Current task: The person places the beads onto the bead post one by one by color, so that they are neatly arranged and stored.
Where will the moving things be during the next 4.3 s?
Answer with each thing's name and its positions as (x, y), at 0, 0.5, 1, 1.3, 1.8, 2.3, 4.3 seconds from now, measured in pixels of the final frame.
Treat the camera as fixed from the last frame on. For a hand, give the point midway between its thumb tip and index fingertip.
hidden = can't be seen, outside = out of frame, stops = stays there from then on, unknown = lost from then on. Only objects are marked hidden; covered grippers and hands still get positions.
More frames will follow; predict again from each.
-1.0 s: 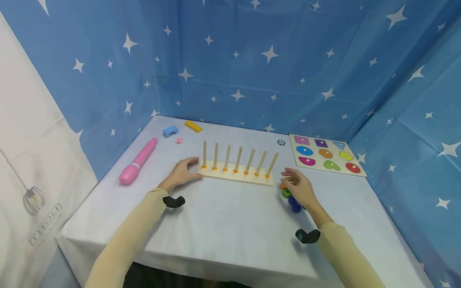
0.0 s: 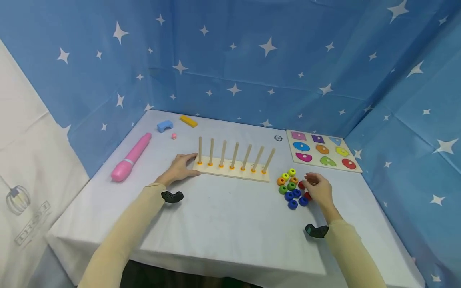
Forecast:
red wooden bead: (301, 185) (302, 184) (306, 176) (295, 162) (286, 144) (242, 127) (201, 163)
right hand: (309, 178) (306, 183) (309, 174) (299, 160) (288, 142) (244, 128) (208, 134)

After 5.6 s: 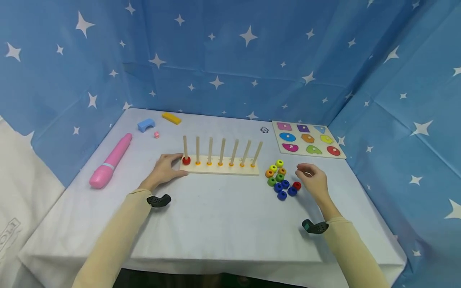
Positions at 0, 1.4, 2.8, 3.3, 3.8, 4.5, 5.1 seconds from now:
red wooden bead: (297, 186) (298, 183) (248, 132) (221, 127) (195, 130) (185, 134) (186, 134)
right hand: (301, 169) (301, 180) (249, 129) (222, 124) (195, 128) (185, 133) (185, 132)

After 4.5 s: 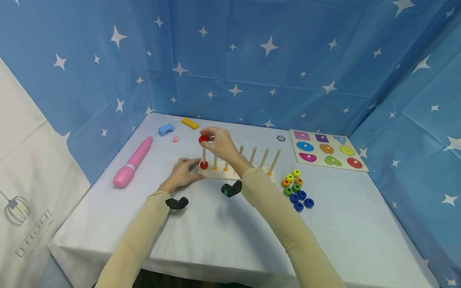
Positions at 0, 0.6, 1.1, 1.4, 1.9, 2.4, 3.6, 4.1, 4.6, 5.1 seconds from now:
red wooden bead: (203, 139) (204, 139) (204, 141) (204, 141) (204, 142) (204, 143) (203, 145) (203, 156) stops
right hand: (203, 138) (203, 137) (204, 139) (205, 139) (203, 139) (203, 138) (205, 138) (206, 144) (206, 142) (210, 154)

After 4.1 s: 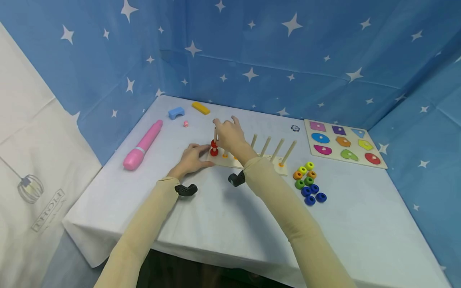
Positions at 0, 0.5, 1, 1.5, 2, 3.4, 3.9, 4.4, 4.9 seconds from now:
yellow wooden bead: (310, 166) (310, 166) (310, 166) (310, 166) hidden (311, 165) (316, 154) (298, 122) (260, 116)
right hand: (218, 132) (219, 130) (222, 143) (223, 149) (288, 122) (313, 163) (317, 156) (301, 122) (262, 115)

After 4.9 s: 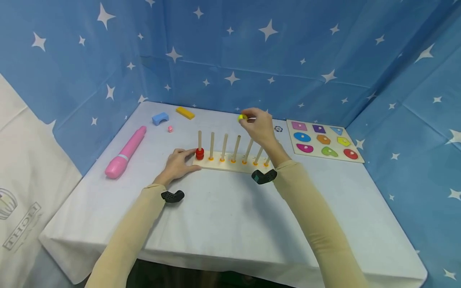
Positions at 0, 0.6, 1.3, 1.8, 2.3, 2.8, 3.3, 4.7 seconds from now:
yellow wooden bead: (242, 118) (214, 130) (211, 158) stops
yellow wooden bead: (287, 168) (287, 168) (287, 168) (287, 168) (287, 168) (287, 168) (287, 164) (223, 127)
right hand: (244, 117) (215, 129) (216, 129) (237, 122) (289, 118) (292, 160) (292, 161) (226, 126)

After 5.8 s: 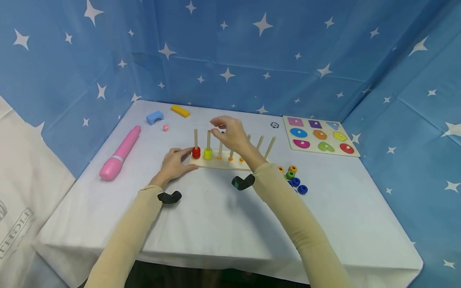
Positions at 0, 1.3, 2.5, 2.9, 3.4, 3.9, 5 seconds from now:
orange wooden bead: (292, 169) (292, 169) (290, 134) (260, 122) (225, 129) (221, 139) (219, 156)
right hand: (214, 126) (299, 150) (294, 131) (263, 121) (228, 127) (224, 129) (292, 129)

